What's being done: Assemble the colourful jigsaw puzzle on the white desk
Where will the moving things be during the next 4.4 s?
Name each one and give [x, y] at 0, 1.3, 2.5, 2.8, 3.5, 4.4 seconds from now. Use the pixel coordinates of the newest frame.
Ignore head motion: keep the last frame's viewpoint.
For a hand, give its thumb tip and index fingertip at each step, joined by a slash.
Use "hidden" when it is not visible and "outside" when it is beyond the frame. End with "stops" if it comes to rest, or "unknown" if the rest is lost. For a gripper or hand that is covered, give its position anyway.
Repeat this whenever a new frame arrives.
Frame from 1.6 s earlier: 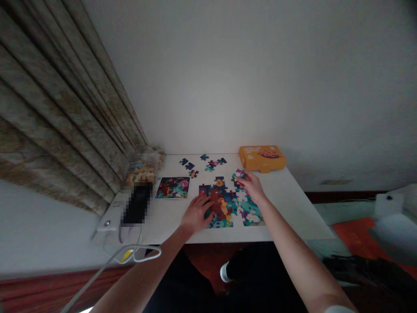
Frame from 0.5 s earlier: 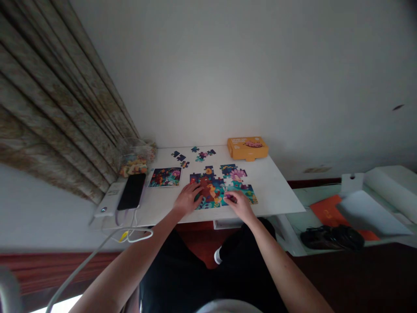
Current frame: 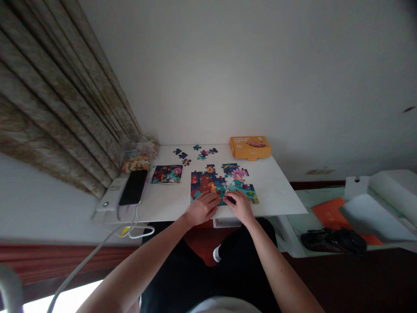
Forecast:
navy and orange puzzle piece: [186, 162] [186, 162] [187, 161] [189, 161] [226, 175] [229, 173]
left hand: [215, 207]/[222, 202] [224, 215]/[229, 203] [187, 164]/[183, 162] [187, 163]/[184, 159] [222, 183]/[228, 175] [227, 194]/[226, 184]
right hand: [224, 199]/[222, 196] [234, 195]/[226, 195] [231, 194]/[228, 195] [232, 191]/[230, 192] [230, 183]/[229, 181] [228, 173]/[230, 167]

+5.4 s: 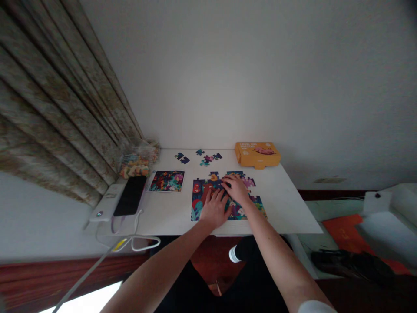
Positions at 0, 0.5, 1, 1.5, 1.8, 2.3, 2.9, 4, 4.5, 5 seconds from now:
teal puzzle piece: [205, 163] [205, 163] [205, 163] [205, 163] [205, 163] [204, 163] [226, 176] [237, 182] [234, 188] [233, 188]
left hand: [232, 207]/[230, 196] [226, 204]/[228, 197] [233, 194]/[233, 184] [223, 186]/[226, 180] [206, 167]/[202, 160] [206, 166]/[204, 158] [223, 178]/[218, 176] [235, 210]/[234, 198] unknown
right hand: [223, 183]/[219, 181] [227, 183]/[221, 183] [238, 179]/[233, 175] [235, 178]/[231, 176] [233, 177]/[229, 177] [233, 177]/[229, 177] [229, 177]/[227, 174] [238, 181]/[235, 177] [234, 188]/[233, 185] [233, 190]/[229, 188]

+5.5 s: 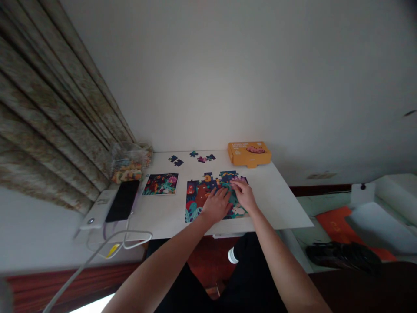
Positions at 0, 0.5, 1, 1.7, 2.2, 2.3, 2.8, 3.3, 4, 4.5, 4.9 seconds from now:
dark blue corner puzzle piece: [178, 163] [178, 163] [179, 162] [185, 166] [215, 186] [217, 187] [217, 190] [213, 187] [190, 176] stops
left hand: [231, 203]/[231, 194] [233, 202]/[235, 193] [180, 167]/[181, 162] [187, 167]/[185, 161] [212, 186]/[206, 186] [215, 189]/[209, 189] [218, 194]/[214, 191] [211, 188]/[207, 187] [192, 173]/[192, 171] [193, 174]/[195, 173] [200, 189]/[197, 180]
right hand: [232, 184]/[227, 183] [232, 185]/[228, 185] [226, 189]/[224, 186] [229, 186]/[227, 185] [222, 188]/[221, 185] [220, 191]/[219, 185] [219, 188]/[220, 188] [212, 194]/[214, 200] [219, 196]/[219, 191] stops

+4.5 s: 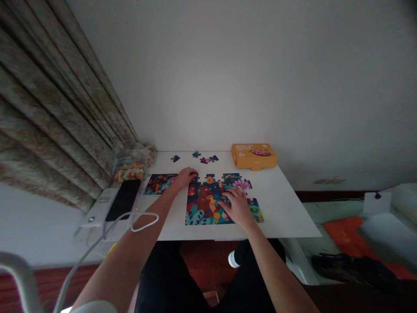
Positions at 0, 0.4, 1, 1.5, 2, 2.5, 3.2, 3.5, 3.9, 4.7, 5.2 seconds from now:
dark blue edge puzzle piece: [214, 158] [214, 158] [214, 158] [214, 158] [214, 158] [214, 158] [203, 176] stops
left hand: [195, 175]/[198, 174] [201, 191]/[199, 181] [203, 199]/[201, 188] [203, 207]/[200, 194] [201, 205]/[201, 194] [201, 205]/[201, 194] [201, 205]/[201, 194] [201, 205]/[201, 194] [200, 205]/[201, 194] [185, 176]/[185, 170] [176, 161]/[175, 157]
right hand: [221, 199]/[221, 195] [220, 200]/[221, 195] [220, 200]/[221, 196] [211, 186]/[211, 185] [208, 160]/[216, 157] [212, 160]/[214, 156] [203, 178]/[200, 175] [203, 178]/[200, 176] [205, 180]/[202, 178] [251, 180]/[252, 180] [253, 179]/[252, 180]

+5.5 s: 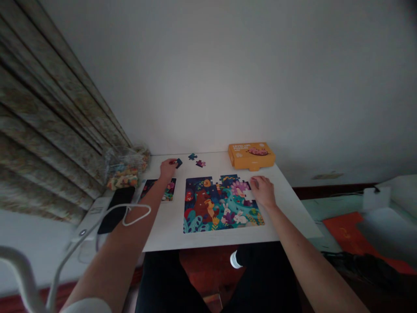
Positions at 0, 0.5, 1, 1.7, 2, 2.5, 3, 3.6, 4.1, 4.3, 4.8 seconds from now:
navy and green corner puzzle piece: [179, 163] [241, 192] [251, 190] [243, 176] stops
pink flower puzzle piece: [201, 163] [201, 163] [201, 163] [201, 163] [201, 163] [201, 163] [201, 163] [202, 164] [195, 167] [193, 169] [190, 170]
left hand: [180, 163]/[178, 161] [242, 193]/[237, 193] [236, 205]/[237, 196] [236, 216]/[232, 202] unknown
right hand: [253, 180]/[251, 179] [255, 183]/[253, 181] [249, 193]/[249, 188] [244, 176]/[241, 173] [242, 176]/[239, 175] [240, 178]/[239, 176] [245, 177]/[239, 174] [245, 174]/[243, 173] stops

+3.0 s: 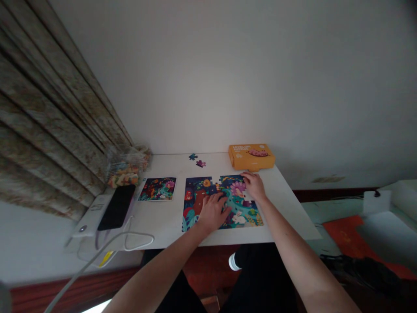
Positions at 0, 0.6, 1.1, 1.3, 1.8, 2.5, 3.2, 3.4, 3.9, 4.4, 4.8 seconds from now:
pink flower puzzle piece: [201, 163] [202, 164] [195, 167] [192, 169] [190, 170] [219, 195] [249, 198] [254, 195] [250, 193] [249, 197] [248, 197]
left hand: [229, 207]/[229, 199] [203, 164]/[202, 160] unknown
right hand: [244, 178]/[238, 175] [244, 175]/[242, 174] [245, 174]/[244, 173] [245, 174]/[245, 174] [243, 172]/[244, 173] [251, 184]/[250, 183] [250, 200]/[249, 194] [254, 197]/[254, 191] [252, 191]/[251, 188] [248, 194]/[246, 191] [248, 195]/[243, 194]

